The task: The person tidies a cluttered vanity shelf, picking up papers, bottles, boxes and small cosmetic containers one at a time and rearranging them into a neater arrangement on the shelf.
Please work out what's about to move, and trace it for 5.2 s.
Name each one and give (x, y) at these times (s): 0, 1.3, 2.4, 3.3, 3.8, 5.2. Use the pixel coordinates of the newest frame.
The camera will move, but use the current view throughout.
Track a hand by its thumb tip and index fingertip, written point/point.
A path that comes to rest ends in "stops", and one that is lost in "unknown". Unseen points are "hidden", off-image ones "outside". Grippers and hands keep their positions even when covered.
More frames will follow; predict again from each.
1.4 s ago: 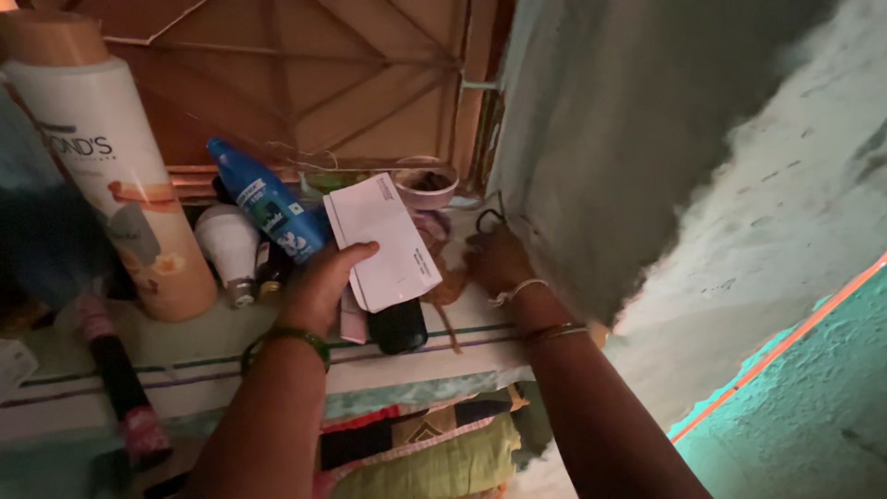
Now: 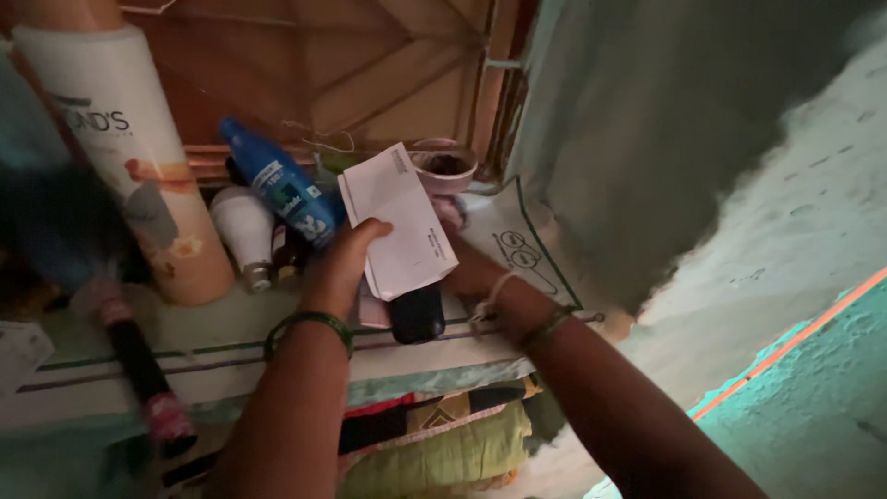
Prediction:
white folded papers: (396, 222) (378, 181) (551, 242) (506, 238) stops
flat black case: (416, 312) (397, 208) (582, 307) (556, 282) stops
pink comb: (373, 308) hidden (524, 297) (534, 299) stops
brown cloth rag: (460, 277) (485, 221) (603, 155) (556, 188) (410, 253) (408, 209)
large blue bottle: (281, 187) (281, 187) (281, 187) (281, 187) (282, 172) (343, 167)
small blue bottle: hidden (382, 197) (382, 197) (382, 197) (382, 197) (399, 156)
left hand: (384, 221)/(393, 212) (340, 187)/(358, 187) (510, 233)/(500, 214) (444, 227)/(443, 212) (381, 217)/(374, 198) (374, 180)/(326, 135)
right hand: (429, 260)/(417, 247) (477, 242)/(460, 212) (636, 222)/(636, 185) (602, 204)/(598, 172) (406, 258)/(407, 247) (443, 193)/(437, 190)

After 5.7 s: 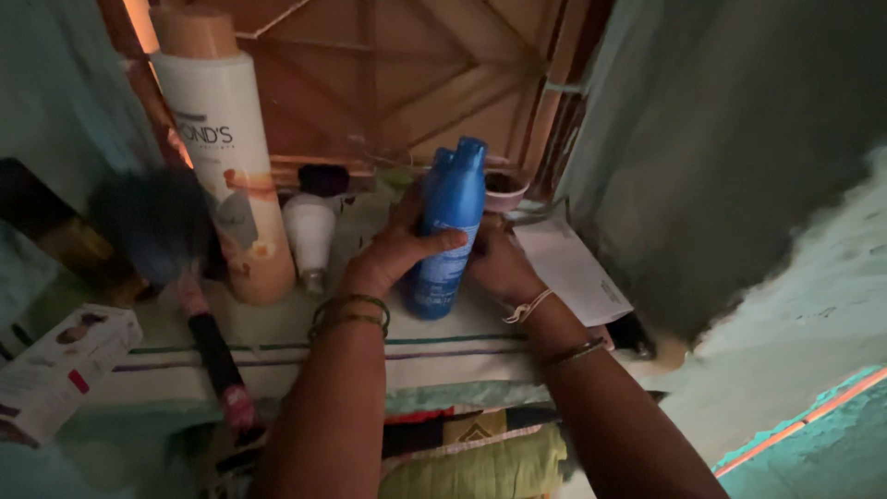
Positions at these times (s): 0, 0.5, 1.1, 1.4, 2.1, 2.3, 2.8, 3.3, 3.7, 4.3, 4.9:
white folded papers: (571, 272) (571, 272) (571, 272) (571, 272) (571, 272) (571, 272) (571, 272) (571, 272) (571, 272) (511, 255) (530, 234)
brown cloth rag: (467, 230) (471, 228) (437, 233) (474, 229) (467, 267) (436, 299) (470, 241) (440, 304) (453, 260) (493, 318) (493, 318)
large blue bottle: (450, 229) (400, 170) (399, 166) (419, 168) (447, 177) (448, 176) (443, 175) (439, 177) (441, 175) (437, 190) (418, 181)
small blue bottle: (435, 187) (345, 141) (335, 144) (356, 146) (391, 152) (396, 152) (389, 156) (386, 155) (386, 155) (393, 165) (372, 173)
left hand: (462, 240)/(437, 178) (428, 208)/(382, 161) (429, 201)/(370, 149) (444, 207)/(393, 154) (464, 218)/(418, 164) (465, 218)/(421, 168) (463, 212)/(415, 167) (464, 212)/(412, 171) (462, 212)/(415, 166) (459, 210)/(410, 172) (448, 223)/(392, 173)
right hand: (454, 255)/(448, 236) (465, 242)/(450, 228) (437, 258)/(417, 247) (488, 251)/(476, 240) (477, 291)/(464, 269) (442, 325)/(441, 300) (466, 258)/(464, 243) (446, 337)/(438, 290) (439, 271)/(445, 268) (474, 285)/(484, 271) (530, 244)/(536, 237)

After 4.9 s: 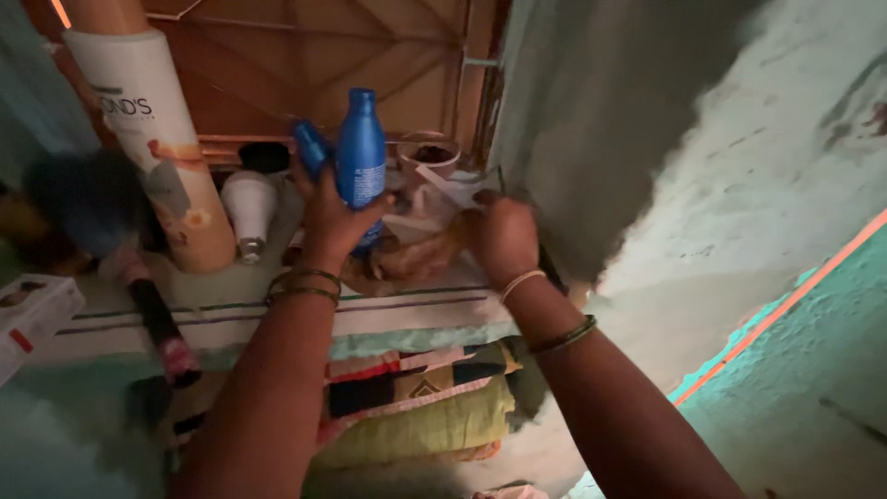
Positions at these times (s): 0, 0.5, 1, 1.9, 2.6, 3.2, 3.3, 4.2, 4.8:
white folded papers: (446, 197) (521, 158) (426, 207) (433, 235) (442, 227) (447, 232) (444, 233) (464, 231) (526, 175)
flat black case: (552, 270) (552, 270) (552, 270) (514, 220) (486, 257) stops
pink comb: (491, 246) (491, 246) (491, 246) (491, 246) (453, 212) (430, 191) (428, 193) (419, 201) (419, 201)
large blue bottle: (360, 159) (362, 156) (360, 158) (346, 164) (351, 176) stops
small blue bottle: (313, 152) (326, 147) (389, 150) (376, 165) stops
left hand: (390, 198)/(334, 152) (393, 205)/(349, 174) (390, 205)/(331, 164) (413, 207)/(328, 159) (441, 260)/(447, 246) (446, 270)/(456, 242) (450, 278)/(463, 252) (462, 246)/(466, 242) (460, 253)/(445, 204)
right hand: (467, 214)/(474, 209) (540, 174)/(547, 163) (451, 245)/(445, 224) (491, 246)/(509, 241) (482, 259)/(487, 256) (489, 207)/(476, 193) (485, 208)/(467, 196) (472, 216)/(474, 212) (543, 188)/(555, 152)

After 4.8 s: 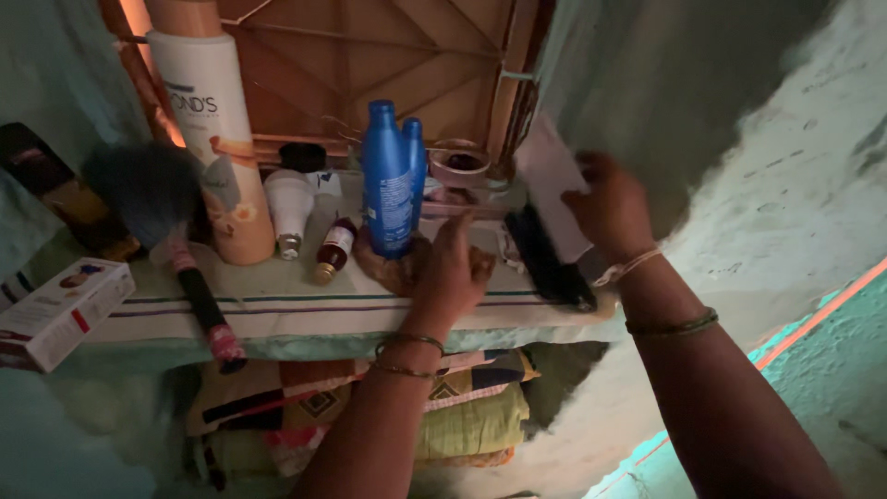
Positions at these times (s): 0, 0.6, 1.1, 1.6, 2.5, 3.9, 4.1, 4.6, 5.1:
white folded papers: (557, 187) (546, 231) stops
brown cloth rag: (395, 268) (395, 268) (395, 268) (395, 268) (395, 268) (362, 210) (357, 210) (375, 214) (359, 257)
large blue bottle: (387, 180) (387, 180) (373, 174) (384, 174) (462, 160) (469, 168) stops
small blue bottle: (414, 172) (414, 172) (408, 164) (505, 183) (505, 170) (501, 185) stops
white light bulb: (288, 209) (288, 209) (288, 209) (288, 209) (288, 209) (290, 200) (296, 201) (332, 175) (310, 145)
dark medicine bottle with gold cap: (335, 248) (335, 248) (335, 248) (335, 248) (335, 248) (334, 226) (332, 226) (346, 211) (329, 195)
left hand: (484, 261)/(472, 212) (470, 259)/(468, 249) (406, 228)/(349, 190) (410, 230)/(369, 197) (452, 215)/(442, 183) (352, 237)/(314, 198) (347, 239)/(329, 222) (367, 221)/(346, 193) (361, 207)/(333, 166)
right hand: (567, 200)/(581, 166) (480, 246)/(484, 231) (394, 203)/(409, 179) (478, 205)/(508, 202) (471, 218)/(480, 187) (369, 256)/(350, 231) (355, 252)/(334, 218) (349, 247)/(337, 209) (331, 265)/(316, 244)

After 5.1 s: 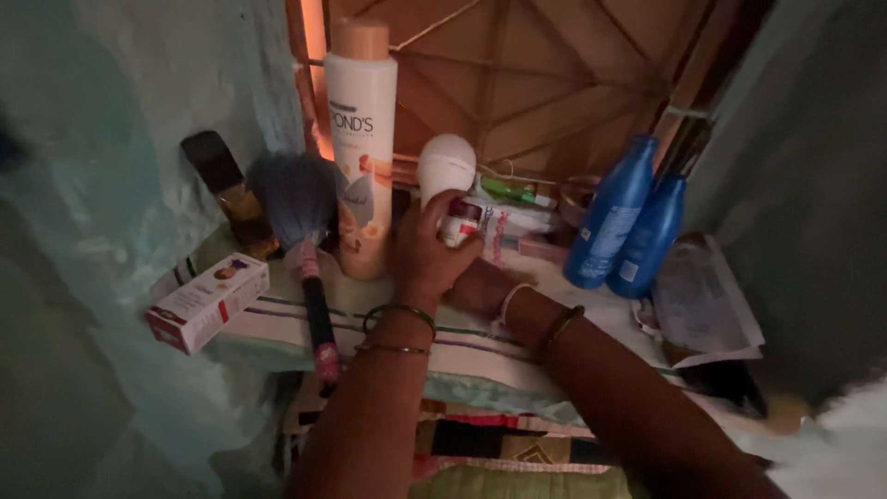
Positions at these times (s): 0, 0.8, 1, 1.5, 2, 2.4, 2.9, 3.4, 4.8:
brown cloth rag: (464, 284) (484, 289) (528, 286) (524, 292) (495, 277) (464, 305) (575, 326) (629, 324) (629, 324)
white light bulb: (446, 169) (429, 170) (432, 175) (443, 190) (451, 176) (443, 173) (464, 187) (484, 202) (510, 236)
dark medicine bottle with gold cap: (462, 223) (449, 224) (449, 223) (456, 235) (465, 225) (458, 226) (470, 238) (495, 239) (558, 226)
left hand: (480, 236)/(460, 191) (470, 224)/(447, 189) (470, 229)/(452, 196) (472, 241)/(455, 211) (485, 237)/(465, 199) (479, 235)/(457, 197) (487, 244)/(470, 211) (481, 243)/(477, 215) (477, 270)/(474, 255)
right hand: (435, 287)/(424, 263) (500, 331)/(487, 303) (521, 312)/(514, 285) (516, 336)/(512, 303) (482, 302)/(475, 274) (445, 315)/(435, 299) (576, 318)/(567, 309) (484, 274)/(495, 250) (540, 243)/(562, 196)

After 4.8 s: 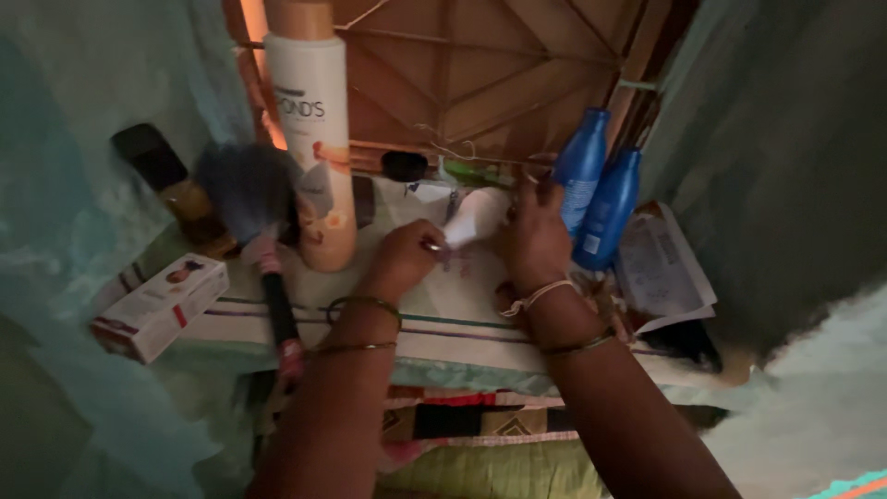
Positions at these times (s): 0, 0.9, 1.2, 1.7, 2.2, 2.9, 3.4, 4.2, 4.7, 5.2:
brown cloth rag: (593, 297) (593, 297) (593, 297) (520, 295) (591, 258) (610, 255) (396, 246) (416, 237) (414, 236) (400, 247)
tall Pond's powder bottle: (313, 137) (313, 137) (319, 127) (407, 131) (592, 169) (605, 175) stops
small red bottle with white label: hidden hidden hidden (321, 221) (321, 221) (321, 221) (321, 221) (321, 221) (354, 226) (369, 225)
left hand: (444, 254)/(440, 239) (423, 225)/(410, 193) (359, 208)/(295, 168) (429, 232)/(390, 215) (567, 287)/(529, 257) (537, 283)/(522, 236) (327, 228)/(319, 208) (318, 207)/(312, 195) (333, 211)/(331, 191) (361, 194)/(356, 185)
right hand: (505, 223)/(523, 175) (463, 226)/(465, 216) (512, 242)/(511, 235) (528, 299)/(523, 274) (597, 257)/(601, 232) (605, 258)/(625, 240) (401, 239)/(411, 231) (419, 239)/(419, 221) (404, 235)/(414, 237) (387, 252)/(385, 224)

